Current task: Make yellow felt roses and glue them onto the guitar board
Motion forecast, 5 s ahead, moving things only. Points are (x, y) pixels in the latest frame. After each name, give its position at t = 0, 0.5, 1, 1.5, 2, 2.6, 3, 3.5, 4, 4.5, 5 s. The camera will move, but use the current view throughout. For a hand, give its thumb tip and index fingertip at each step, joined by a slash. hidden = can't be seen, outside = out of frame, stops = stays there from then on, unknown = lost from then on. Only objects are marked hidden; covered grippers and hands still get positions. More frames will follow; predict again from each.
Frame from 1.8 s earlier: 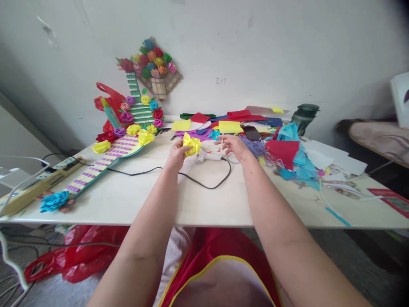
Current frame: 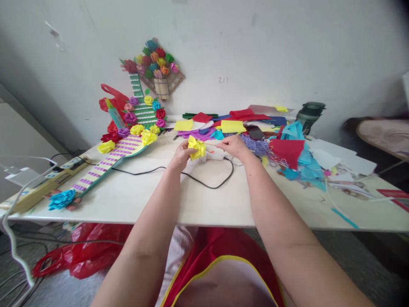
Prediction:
yellow felt rose: (197, 148) (199, 150) (198, 151) (197, 156) (196, 156) (197, 159) (197, 159) (200, 161) stops
thin wooden stick: (216, 144) (213, 145) (208, 144) (206, 147) (206, 148) (205, 149) (206, 149) (215, 151) (217, 151) stops
left hand: (197, 151)/(196, 143) (199, 153)/(198, 145) (197, 146)/(198, 143) (198, 146)/(197, 147) (193, 138)/(192, 147) (196, 149)/(195, 151) (198, 150)/(195, 153) (200, 152)/(199, 154) (203, 152)/(200, 155) stops
right hand: (216, 145)/(219, 150) (213, 148)/(205, 142) (210, 148)/(202, 142) (207, 150)/(198, 145) (206, 150)/(198, 146) (206, 151)/(196, 146) (205, 150)/(196, 146) (204, 149)/(202, 151) stops

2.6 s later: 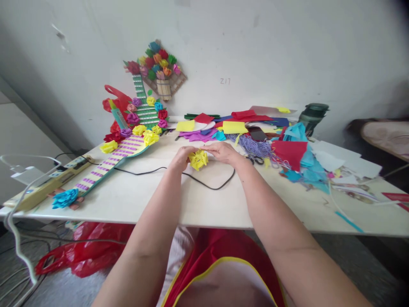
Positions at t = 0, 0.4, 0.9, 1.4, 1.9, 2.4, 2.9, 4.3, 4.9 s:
thin wooden stick: (207, 150) (207, 149) (216, 151) (219, 152) (219, 152) (220, 152) (220, 151) (223, 150) (220, 146)
left hand: (197, 150)/(197, 152) (199, 151)/(197, 154) (202, 152)/(201, 155) (205, 153)/(201, 155) (203, 152)/(200, 155) (206, 152)/(202, 155) (207, 153)/(203, 154) (205, 151)/(201, 153) (208, 156)/(204, 148)
right hand: (208, 152)/(197, 146) (206, 151)/(198, 147) (205, 150)/(203, 152) (206, 151)/(203, 152) (205, 152)/(204, 152) (206, 150)/(205, 152) (206, 150)/(209, 154) (207, 151)/(207, 152) (208, 148)/(207, 149)

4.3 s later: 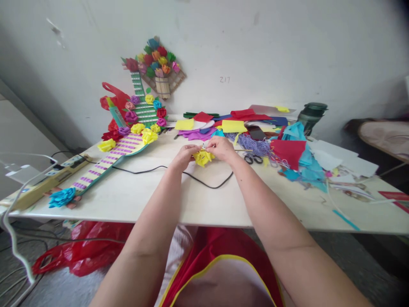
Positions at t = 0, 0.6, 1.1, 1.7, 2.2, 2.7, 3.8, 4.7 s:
yellow felt rose: (203, 158) (203, 154) (199, 152) (195, 148) stops
white hot glue gun: hidden hidden (215, 156) (215, 156) (215, 156) (208, 155) (224, 136) (220, 138)
thin wooden stick: (222, 149) (219, 145) (216, 144) (230, 148) (237, 163) hidden hidden hidden
left hand: (204, 149)/(201, 151) (207, 154)/(203, 147) (204, 152)/(200, 145) (198, 146)/(193, 141) (197, 146)/(194, 140) (198, 146)/(193, 140) (199, 148)/(195, 142) (199, 149)/(197, 143)
right hand: (206, 149)/(206, 151) (207, 147)/(206, 148) (210, 146)/(209, 147) (231, 148)/(229, 149) (229, 152)/(227, 153) (214, 159)/(210, 149) (217, 144)/(224, 147) (215, 150)/(223, 148)

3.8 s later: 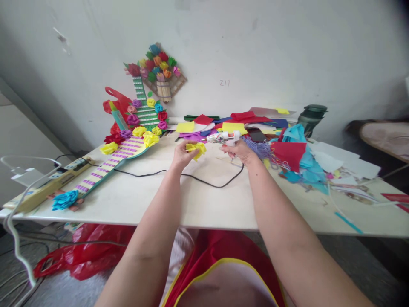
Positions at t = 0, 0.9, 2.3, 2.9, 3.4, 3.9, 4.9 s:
yellow felt rose: (196, 150) (197, 151) (196, 151) (186, 144) (190, 145) (193, 148) (195, 151)
white hot glue gun: (224, 138) (221, 141) (221, 140) (213, 148) (210, 161) stops
left hand: (200, 151)/(196, 144) (200, 151)/(198, 146) (199, 150)/(196, 145) (187, 141)/(182, 138) (192, 143)/(188, 138) (195, 146)/(191, 140) (199, 148)/(194, 142)
right hand: (217, 147)/(225, 149) (216, 152)/(223, 150) (215, 149)/(220, 148) (215, 155)/(213, 146) (215, 156)/(215, 154) (230, 158)/(228, 156) (216, 143)/(217, 146)

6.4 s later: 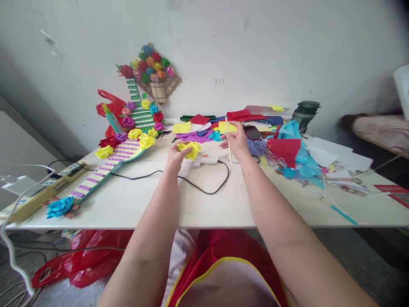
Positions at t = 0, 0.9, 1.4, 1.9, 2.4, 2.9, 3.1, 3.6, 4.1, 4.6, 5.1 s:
yellow felt rose: (190, 150) (191, 151) (191, 152) (192, 152) (193, 152) (194, 152) (195, 152) (196, 154) stops
thin wooden stick: (229, 142) (209, 134) (212, 142) (212, 144) stops
left hand: (194, 148)/(189, 144) (195, 149)/(190, 145) (195, 149)/(190, 144) (196, 149)/(191, 143) (197, 150)/(192, 145) (197, 151)/(192, 146) (198, 151)/(193, 146) (199, 152)/(194, 146) stops
right hand: (224, 132)/(223, 125) (212, 138)/(208, 136) (213, 142)/(212, 145) (215, 145)/(214, 147) (215, 145)/(214, 147) (215, 145)/(214, 147) (215, 145)/(214, 147) (214, 146)/(212, 147) (214, 147)/(214, 148) stops

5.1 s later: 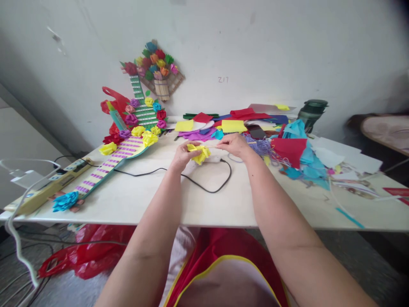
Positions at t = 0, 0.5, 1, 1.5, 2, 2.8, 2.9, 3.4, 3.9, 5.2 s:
yellow felt rose: (199, 153) (199, 153) (196, 151) (191, 146) (190, 146) (191, 147) (191, 146) (195, 148) (200, 150) (198, 159)
thin wooden stick: (217, 145) (216, 144) (216, 142) (217, 140) (214, 143) (214, 143) (214, 143) (212, 142) (210, 140) (204, 147)
left hand: (204, 152)/(199, 146) (203, 151)/(199, 146) (199, 148)/(195, 143) (193, 143)/(187, 135) (191, 143)/(185, 134) (193, 142)/(187, 135) (193, 141)/(188, 134) (196, 144)/(191, 139) (195, 142)/(196, 139) (199, 150)/(198, 151)
right hand: (217, 146)/(217, 148) (217, 145)/(218, 147) (220, 143)/(220, 144) (217, 139)/(223, 147) (215, 144)/(224, 149) (215, 144)/(220, 150) (215, 144)/(220, 150) (212, 145)/(207, 139) (211, 144)/(203, 139) (205, 151)/(197, 148)

